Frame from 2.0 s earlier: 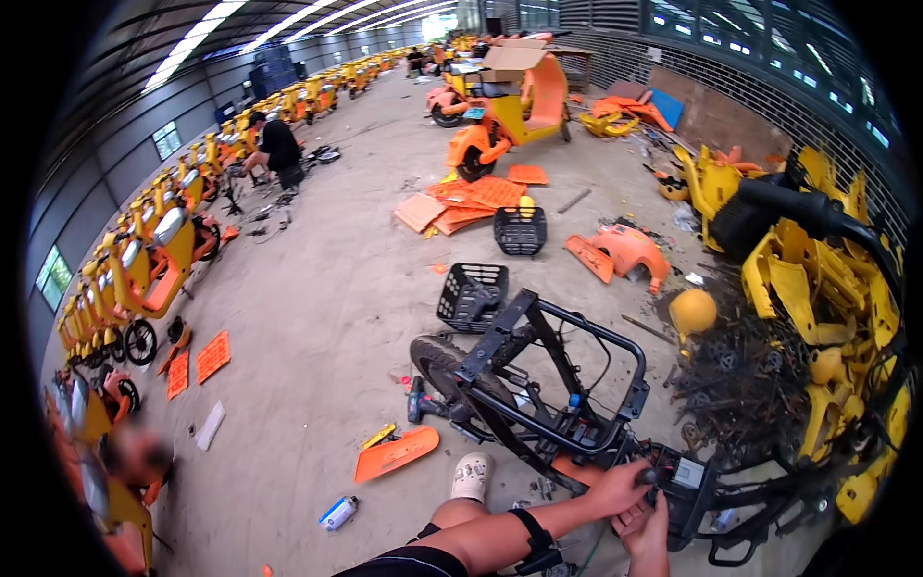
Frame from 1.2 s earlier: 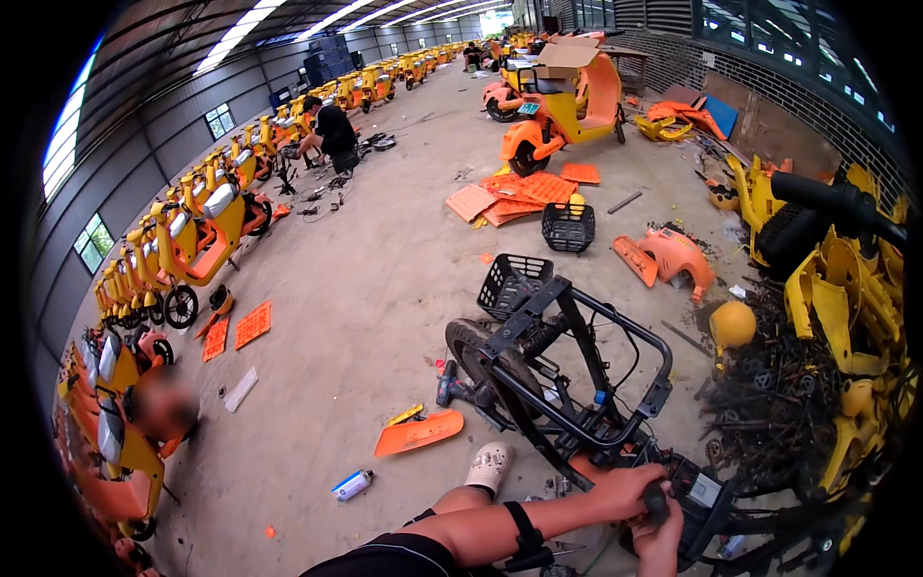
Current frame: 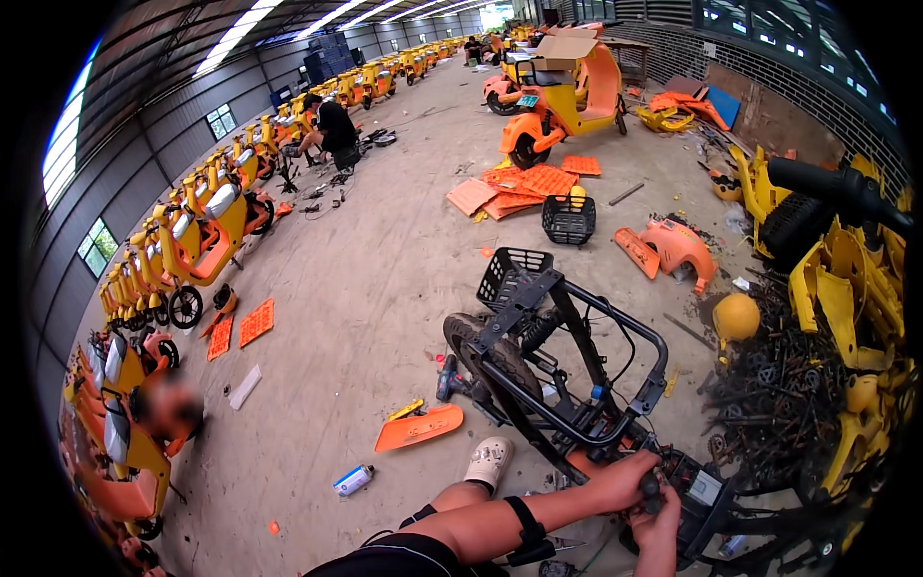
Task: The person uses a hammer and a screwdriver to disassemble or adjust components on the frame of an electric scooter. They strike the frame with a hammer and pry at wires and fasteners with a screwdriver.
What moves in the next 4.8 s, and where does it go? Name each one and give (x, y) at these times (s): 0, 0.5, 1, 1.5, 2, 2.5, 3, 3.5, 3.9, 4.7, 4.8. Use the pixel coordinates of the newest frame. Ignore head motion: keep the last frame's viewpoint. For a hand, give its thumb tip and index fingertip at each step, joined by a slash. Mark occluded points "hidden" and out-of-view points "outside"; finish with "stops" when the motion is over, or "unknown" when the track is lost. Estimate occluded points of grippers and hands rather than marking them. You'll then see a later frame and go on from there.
black-handled screwdriver: (650, 483) (651, 482) (656, 469) (653, 458) (660, 457) (642, 435) (639, 438) stops
left hand: (651, 484)/(657, 461) (649, 483)/(659, 459) (652, 479)/(664, 450) (657, 468)/(661, 443) (654, 467)/(661, 443) (656, 441)/(657, 426) (651, 446)/(652, 432) stops
right hand: (662, 485)/(657, 477) (662, 488)/(656, 479) (660, 487)/(655, 484) (659, 486)/(653, 484) (662, 486)/(657, 484) (663, 493)/(655, 496) (654, 494)/(648, 495) stops

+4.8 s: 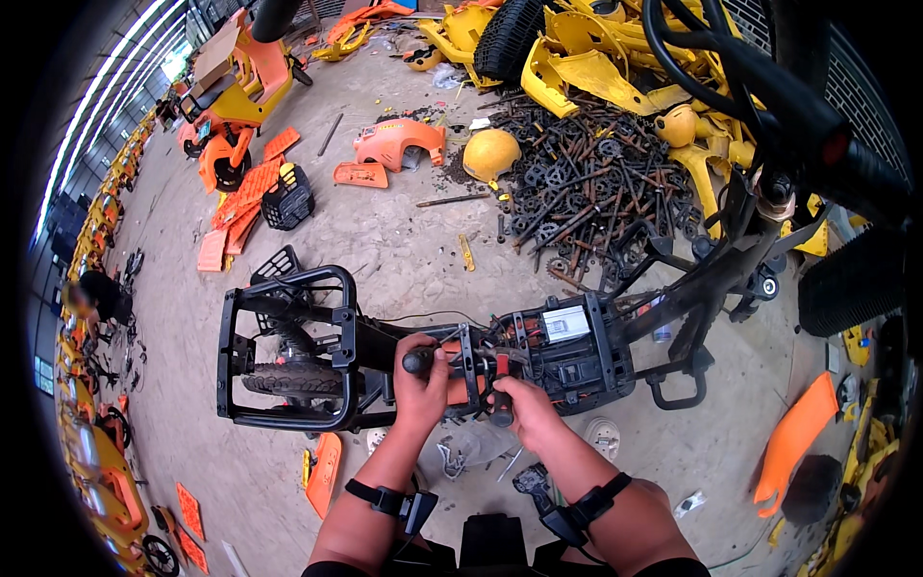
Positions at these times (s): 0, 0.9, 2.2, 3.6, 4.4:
red-handled claw hammer: (502, 384) (506, 373) (540, 403) (507, 416) (514, 406)
black-handled screwdriver: (421, 359) (417, 361) (453, 356) (449, 357) (462, 352)
left hand: (440, 353)/(429, 340) (438, 353)/(427, 343) (455, 358)/(449, 339) (460, 358)/(449, 340) (465, 363)/(457, 338)
right hand: (496, 382)/(493, 385) (494, 385)/(495, 380) (534, 430)/(535, 429) (499, 426)/(503, 429) (497, 410)/(496, 400)

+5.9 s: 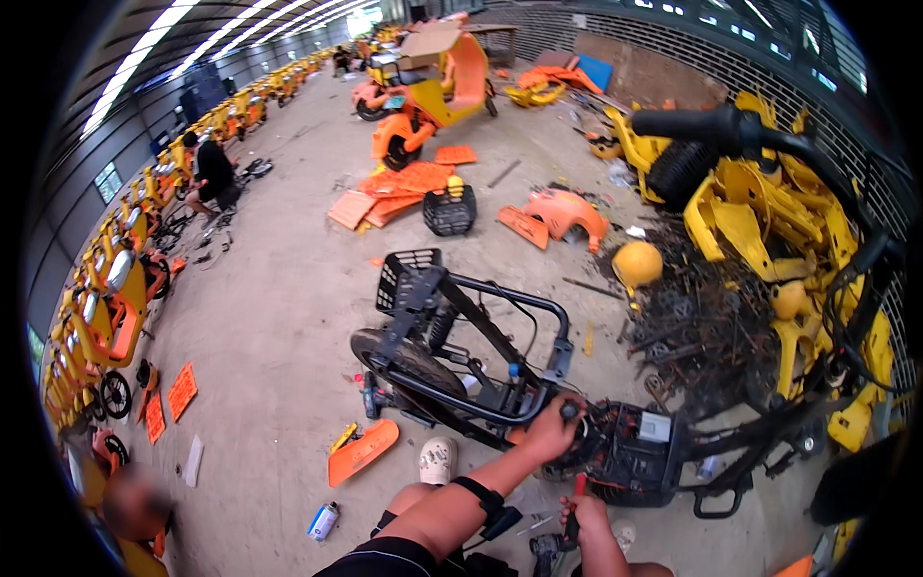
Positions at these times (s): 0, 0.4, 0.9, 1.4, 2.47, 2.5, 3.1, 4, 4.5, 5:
red-handled claw hammer: (578, 495) (573, 491) (572, 491) (571, 492) (572, 489) (572, 489) (615, 464) (589, 467) (595, 514) (610, 523)
right hand: (570, 495)/(563, 496) (560, 496)/(564, 486) (561, 493)/(565, 485) (559, 492)/(564, 484) (560, 491)/(565, 482) (560, 491)/(565, 482) (599, 487)/(615, 466) (584, 504)/(599, 494) (576, 512)/(590, 509) (575, 514)/(592, 517)

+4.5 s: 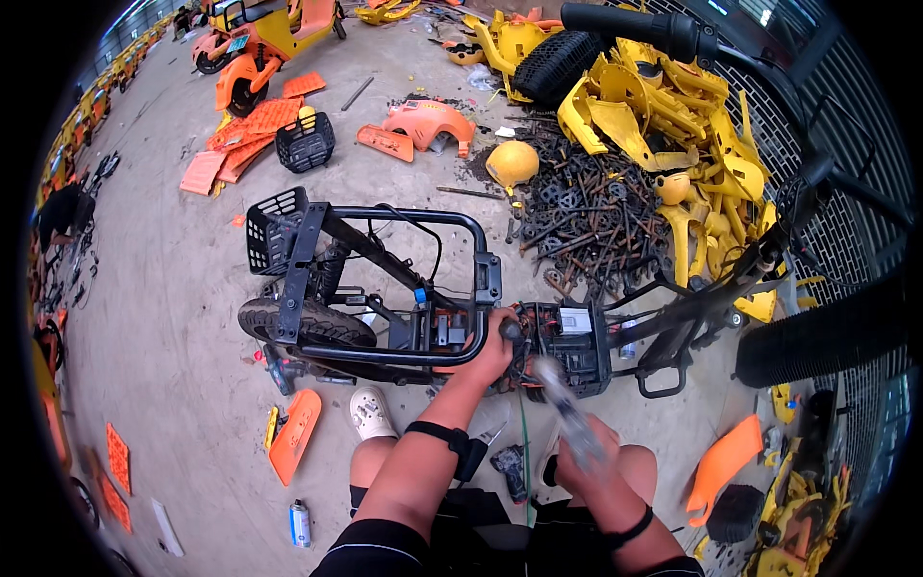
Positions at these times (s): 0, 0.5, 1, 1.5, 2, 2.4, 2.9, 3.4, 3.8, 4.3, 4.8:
red-handled claw hammer: (573, 426) (592, 431) (577, 388) (588, 350) (587, 344) (586, 345) (583, 345) (581, 346) (579, 347) (569, 381) (550, 450)
black-handled screwdriver: (509, 330) (511, 328) (517, 329) (480, 336) (482, 331) (483, 328) (483, 328) (482, 326) (482, 327) (504, 335) (496, 333)
right hand: (553, 430)/(566, 423) (555, 432)/(572, 430) (570, 403)/(582, 408) (578, 363)/(572, 375) (578, 355)/(574, 371) (578, 357)/(572, 370) (576, 358)/(567, 372) (575, 358)/(567, 376) (573, 360)/(566, 375) (566, 403)/(573, 404) (541, 444)/(564, 442)

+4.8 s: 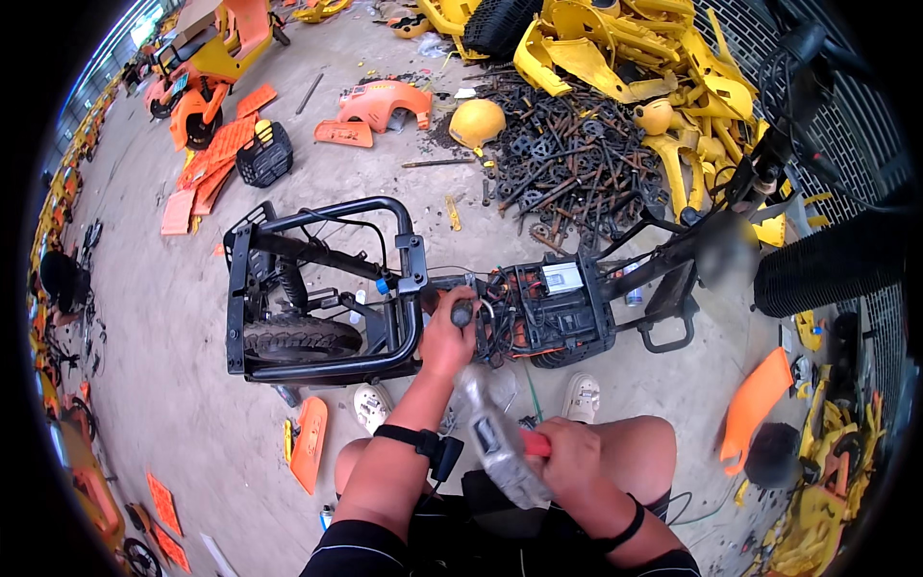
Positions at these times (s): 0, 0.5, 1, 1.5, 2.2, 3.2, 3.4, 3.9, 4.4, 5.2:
red-handled claw hammer: (522, 444) (489, 424) (498, 414) (504, 396) (494, 417) (502, 406) stops

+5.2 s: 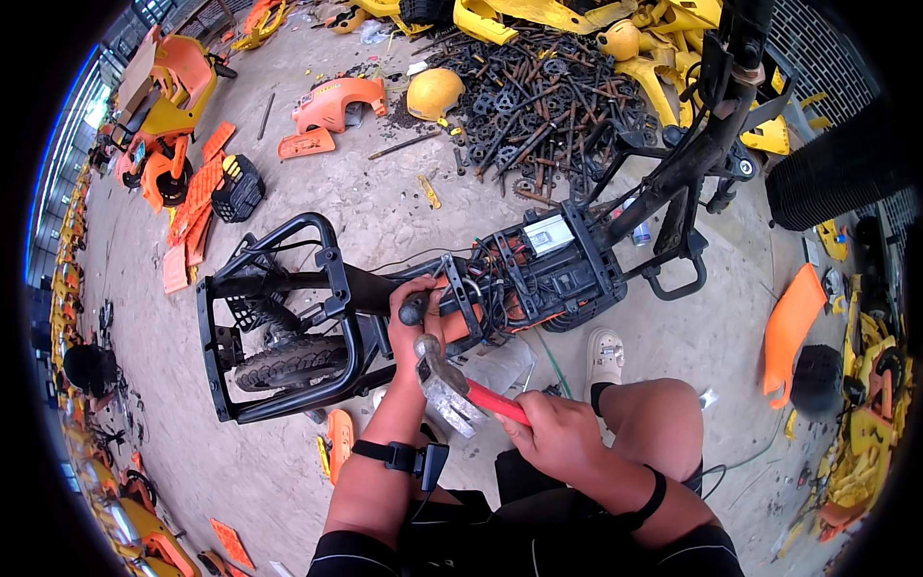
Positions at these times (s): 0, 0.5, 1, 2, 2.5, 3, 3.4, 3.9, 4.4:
red-handled claw hammer: (486, 398) (482, 394) (486, 393) (441, 429) (434, 414) (429, 422) (450, 378) (451, 375) (440, 378)
right hand: (502, 422)/(521, 410) (496, 418)/(516, 408) (498, 416)/(518, 407) (465, 441)/(486, 430) (465, 434)/(485, 421) (462, 438)/(489, 435) (472, 415)/(498, 411) (477, 405)/(496, 397) (467, 409)/(494, 407)

